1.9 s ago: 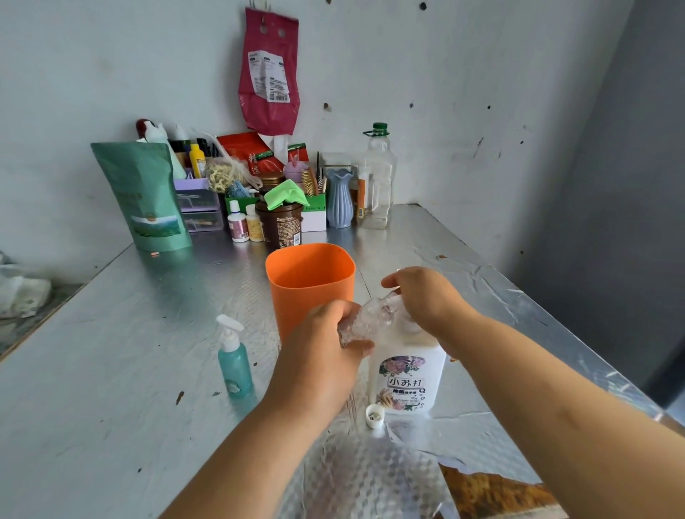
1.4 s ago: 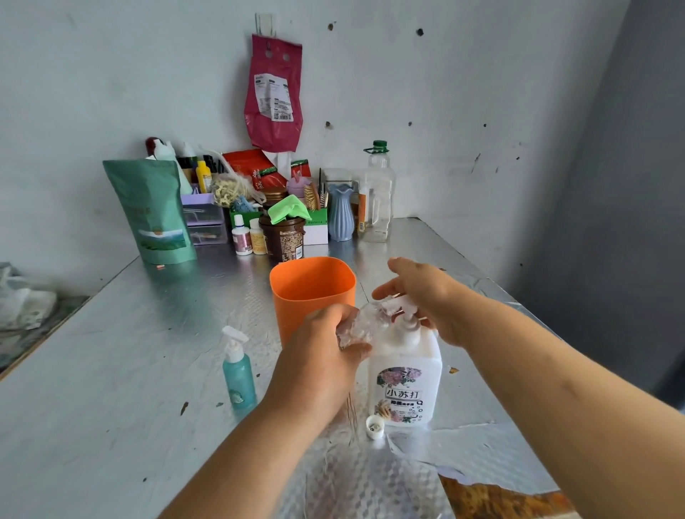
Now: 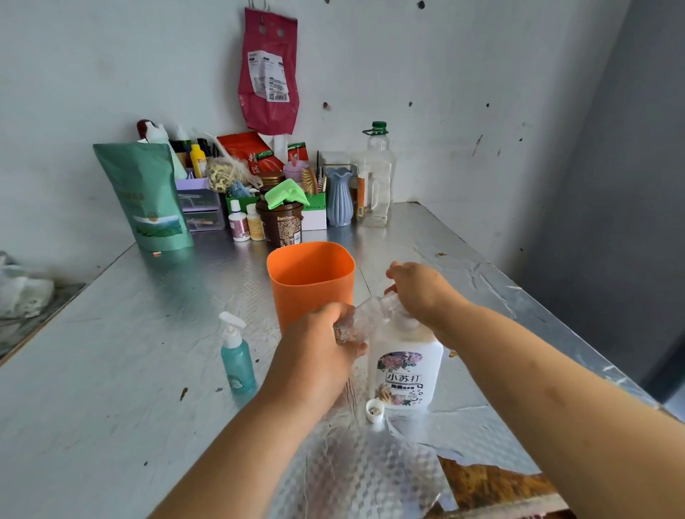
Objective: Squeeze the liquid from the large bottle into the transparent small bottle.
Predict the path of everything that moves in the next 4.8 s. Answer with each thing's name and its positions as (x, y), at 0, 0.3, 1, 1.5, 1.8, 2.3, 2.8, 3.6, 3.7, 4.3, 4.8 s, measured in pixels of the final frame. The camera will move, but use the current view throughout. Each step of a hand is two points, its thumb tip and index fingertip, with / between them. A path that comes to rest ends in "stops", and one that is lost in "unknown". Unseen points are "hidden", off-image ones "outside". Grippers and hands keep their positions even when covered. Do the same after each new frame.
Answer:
right hand: (402, 267)/(392, 281) (391, 253)/(380, 277) (407, 280)/(398, 274) (396, 250)/(391, 276) (403, 268)/(393, 274) (385, 244)/(389, 274) (417, 276)/(407, 269) (406, 265)/(397, 269) (408, 274)/(397, 269) (407, 260)/(400, 263) (407, 265)/(392, 267)

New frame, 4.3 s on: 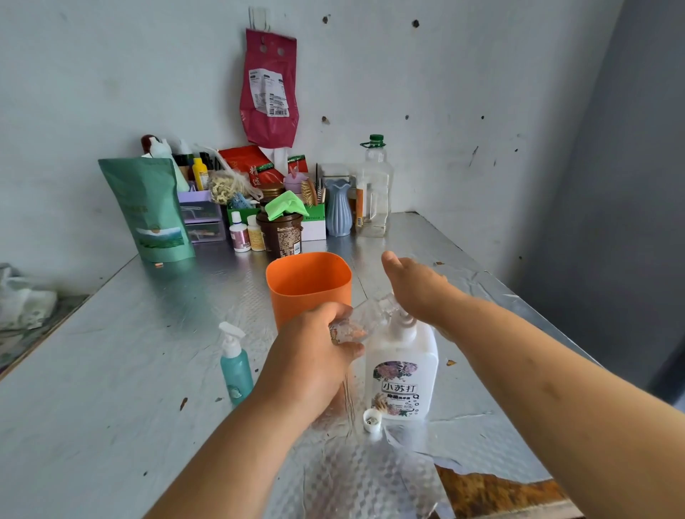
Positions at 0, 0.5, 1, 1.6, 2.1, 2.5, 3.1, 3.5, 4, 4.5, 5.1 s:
right hand: (402, 270)/(395, 273) (402, 275)/(388, 277) (405, 276)/(394, 273) (399, 263)/(393, 261) (401, 275)/(395, 281) (393, 259)/(392, 268) (405, 284)/(388, 272) (403, 261)/(393, 265) (410, 281)/(399, 283) (401, 264)/(392, 270) (408, 276)/(401, 282)

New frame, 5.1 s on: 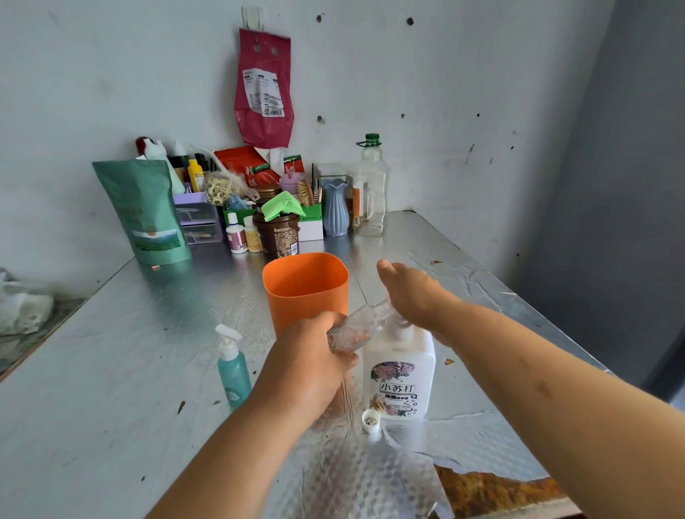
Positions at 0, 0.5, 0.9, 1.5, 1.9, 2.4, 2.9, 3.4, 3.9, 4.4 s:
right hand: (404, 276)/(397, 282) (401, 268)/(394, 282) (407, 278)/(396, 274) (396, 262)/(394, 275) (393, 258)/(392, 269) (402, 271)/(397, 279) (397, 260)/(393, 272) (402, 275)/(396, 273) (386, 252)/(386, 270) (409, 279)/(398, 283)

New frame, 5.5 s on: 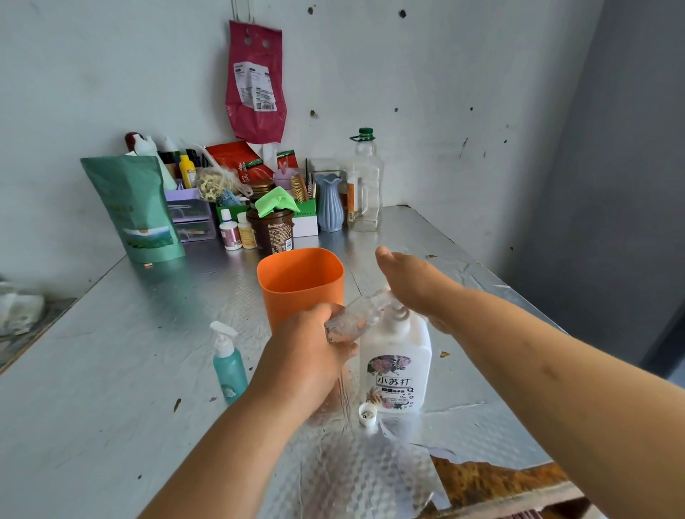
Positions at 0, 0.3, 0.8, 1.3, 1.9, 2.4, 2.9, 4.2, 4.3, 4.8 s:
right hand: (386, 248)/(384, 267) (387, 255)/(381, 270) (394, 267)/(386, 279) (394, 260)/(382, 263) (389, 250)/(385, 268) (392, 255)/(384, 245) (398, 257)/(383, 243) (406, 263)/(388, 261) (402, 267)/(390, 251) (402, 261)/(382, 254)

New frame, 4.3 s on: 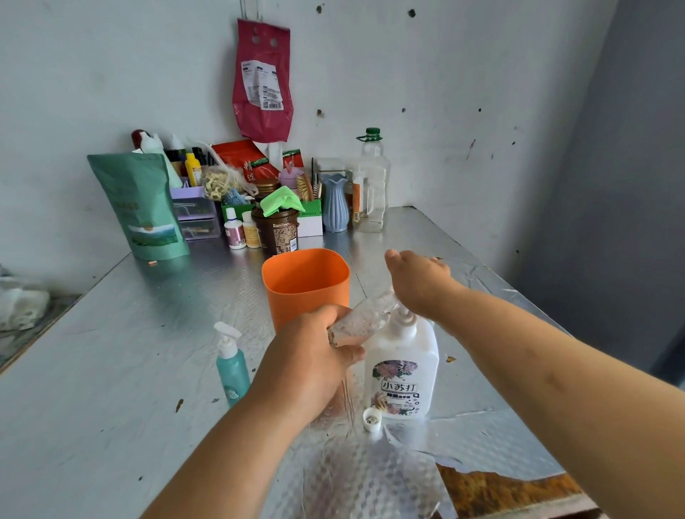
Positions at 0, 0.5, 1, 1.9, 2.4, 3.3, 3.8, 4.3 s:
right hand: (409, 270)/(397, 253) (410, 264)/(390, 256) (409, 280)/(383, 260) (404, 276)/(383, 268) (404, 262)/(396, 257) (402, 263)/(396, 262) (405, 278)/(386, 272) (406, 263)/(400, 268)

